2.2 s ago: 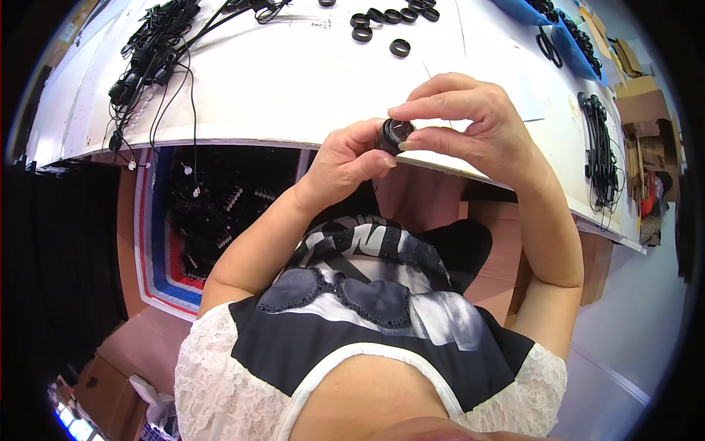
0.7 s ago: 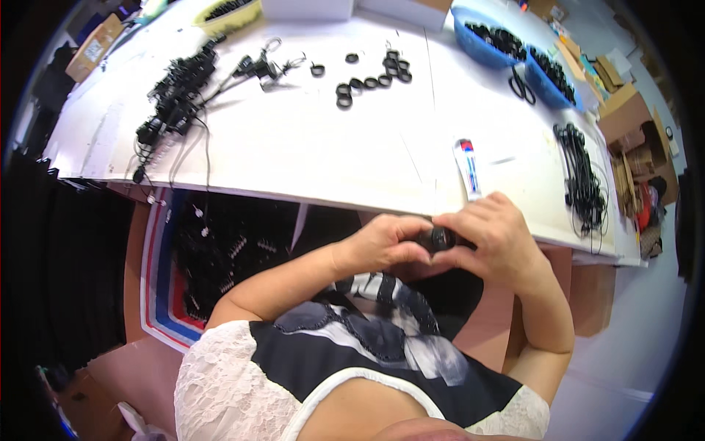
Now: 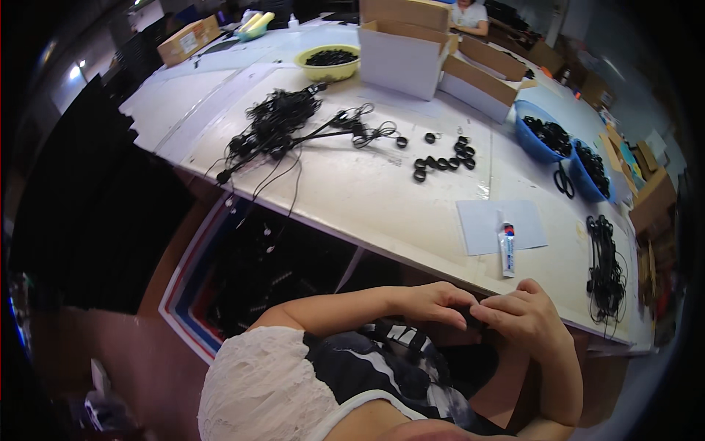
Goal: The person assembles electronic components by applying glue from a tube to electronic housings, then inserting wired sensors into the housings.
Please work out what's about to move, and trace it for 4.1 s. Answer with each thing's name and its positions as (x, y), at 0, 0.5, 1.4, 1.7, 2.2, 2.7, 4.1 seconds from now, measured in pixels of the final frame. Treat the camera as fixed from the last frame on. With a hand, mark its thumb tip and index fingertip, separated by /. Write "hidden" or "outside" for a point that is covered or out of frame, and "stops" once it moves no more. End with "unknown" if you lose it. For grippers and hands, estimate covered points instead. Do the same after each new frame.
black gooseneck lamp with cable: (467, 316) (477, 297) (491, 294) (493, 290) (504, 263) (520, 270) (500, 319)
black plastic ring cap: (490, 302) (497, 296) (512, 289) (520, 287) (523, 213) (528, 203) (514, 312)
left hand: (465, 329)/(477, 318) (477, 317)/(485, 306) (487, 313)/(488, 301) (490, 310)/(487, 296) (510, 225)/(529, 231) (505, 219)/(528, 229) (496, 340)/(506, 318)
right hand: (488, 328)/(483, 309) (504, 311)/(499, 285) (499, 304)/(513, 292) (500, 299)/(515, 290) (495, 316)/(490, 309) (520, 322)/(508, 334) (503, 336)/(514, 311)

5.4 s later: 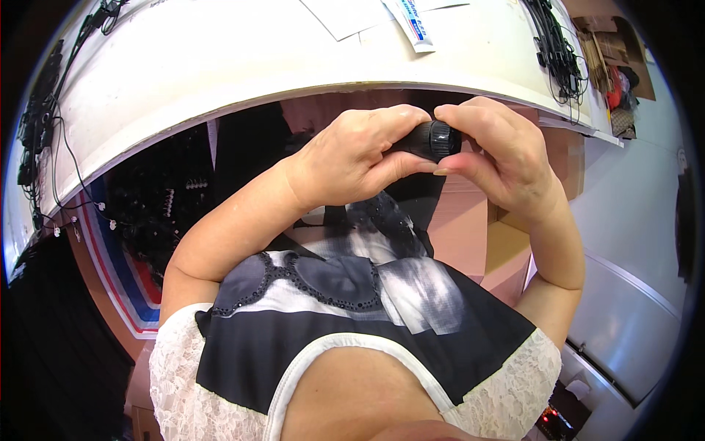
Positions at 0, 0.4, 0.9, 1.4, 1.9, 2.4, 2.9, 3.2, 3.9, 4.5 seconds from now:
black gooseneck lamp with cable: (419, 140) (423, 114) (414, 136) (416, 127) (409, 115) (401, 86) (403, 97) (404, 102) (409, 106) (405, 84)
black plastic ring cap: (444, 140) (448, 113) (446, 115) (444, 118) (442, 120) (472, 96) (434, 94) (435, 100) (439, 103) (440, 79)
left hand: (423, 165)/(435, 125) (422, 140)/(427, 105) (413, 159)/(421, 123) (418, 151)/(430, 113) (405, 140)/(418, 101) (413, 114)/(415, 84) (412, 122)/(422, 82) (414, 127)/(421, 90) (423, 134)/(435, 99) (423, 114)/(427, 79)
right hand: (440, 168)/(448, 122) (430, 149)/(443, 94) (429, 167)/(438, 128) (439, 165)/(435, 118) (440, 152)/(440, 105) (474, 120)/(475, 71) (445, 125)/(449, 70) (440, 126)/(444, 76) (440, 131)/(456, 90) (449, 109)/(455, 71)

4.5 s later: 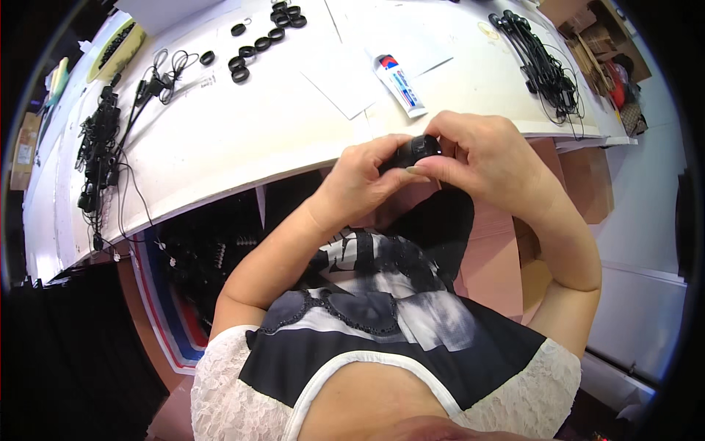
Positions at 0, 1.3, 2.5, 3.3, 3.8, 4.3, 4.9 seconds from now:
black gooseneck lamp with cable: (403, 155) (442, 146) hidden hidden hidden hidden (535, 62)
black plastic ring cap: (425, 148) (463, 133) hidden hidden hidden hidden hidden
left hand: (423, 176)/(423, 147) (455, 173)/(443, 145) (329, 90)/(333, 75) (328, 90)/(331, 82) (324, 90)/(327, 80) (324, 90)/(326, 82) (317, 85)/(323, 76)
right hand: (434, 170)/(436, 138) (461, 137)/(476, 124) unknown

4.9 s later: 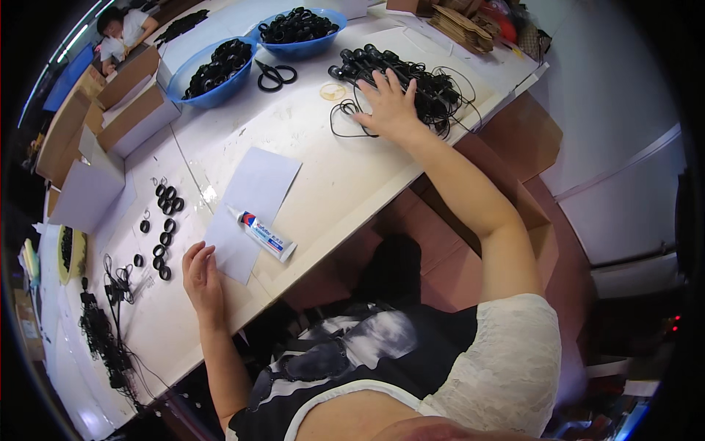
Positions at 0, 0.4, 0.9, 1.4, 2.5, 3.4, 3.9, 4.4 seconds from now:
black gooseneck lamp with cable: (383, 88) (396, 76) hidden hidden hidden hidden hidden hidden
left hand: (210, 259)/(211, 249) (210, 254)/(210, 246) (223, 270)/(223, 256) (222, 272)/(215, 251) (85, 173)/(82, 179) (62, 159)/(74, 158) (29, 164)/(36, 147) (116, 236)/(122, 227)
right hand: (362, 108)/(368, 79) (396, 91)/(400, 75) (214, 87)/(217, 84) (81, 173)/(71, 168) (86, 171)/(101, 153) (66, 158)/(74, 171) (30, 148)/(34, 158) (117, 225)/(123, 218)

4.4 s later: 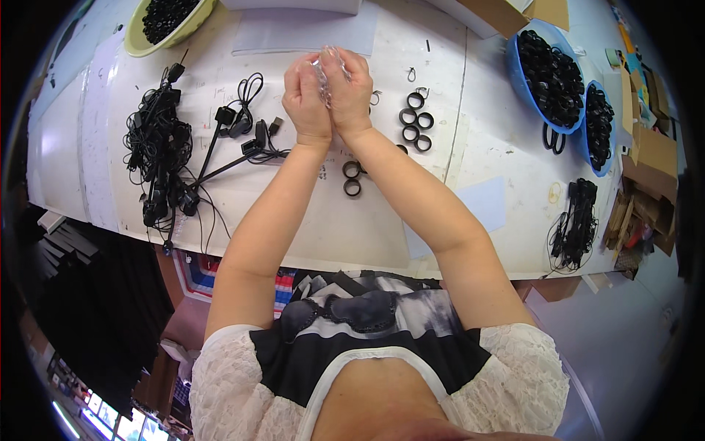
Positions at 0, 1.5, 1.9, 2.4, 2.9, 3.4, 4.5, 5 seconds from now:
handful of clear lenses: (326, 77) (352, 104) stops
left hand: (303, 69)/(315, 59) (324, 88)/(321, 66) (359, 83)/(359, 88) (155, 190)/(151, 179) (167, 184)/(154, 178) (113, 142)/(118, 134) (140, 182)/(138, 174) (206, 166)/(198, 155)
right hand: (321, 61)/(328, 53) (408, 66)/(404, 52) (415, 83)/(418, 81) (327, 232)/(328, 225) (304, 209)/(300, 206) (310, 216)/(304, 213) (313, 210)/(306, 206) (311, 205)/(306, 199)

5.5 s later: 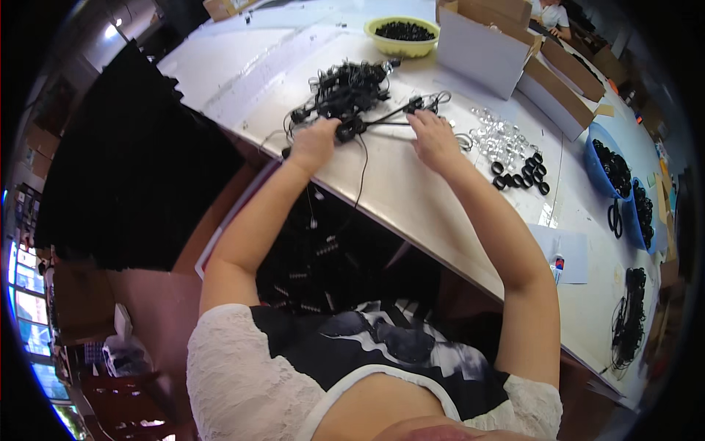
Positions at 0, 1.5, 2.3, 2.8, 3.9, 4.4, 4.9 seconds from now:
black gooseneck lamp with cable: (391, 123) (387, 142) (370, 177) (371, 166) hidden (392, 190) (392, 190)
black gooseneck lamp with cable: hidden (313, 99) (320, 95) (329, 107) (443, 213) (458, 268) (455, 300)
left hand: (333, 135)/(336, 125) (292, 112)/(296, 111) (320, 106)/(315, 92) (333, 120)/(334, 116) (408, 198)/(432, 190) (410, 204)/(452, 189) (442, 258)/(467, 248)
right hand: (414, 136)/(412, 118) (404, 150)/(409, 153) (369, 158)/(368, 136) (373, 161)/(369, 140) (448, 235)/(454, 219) (462, 308)/(461, 311) (450, 333)/(463, 320)

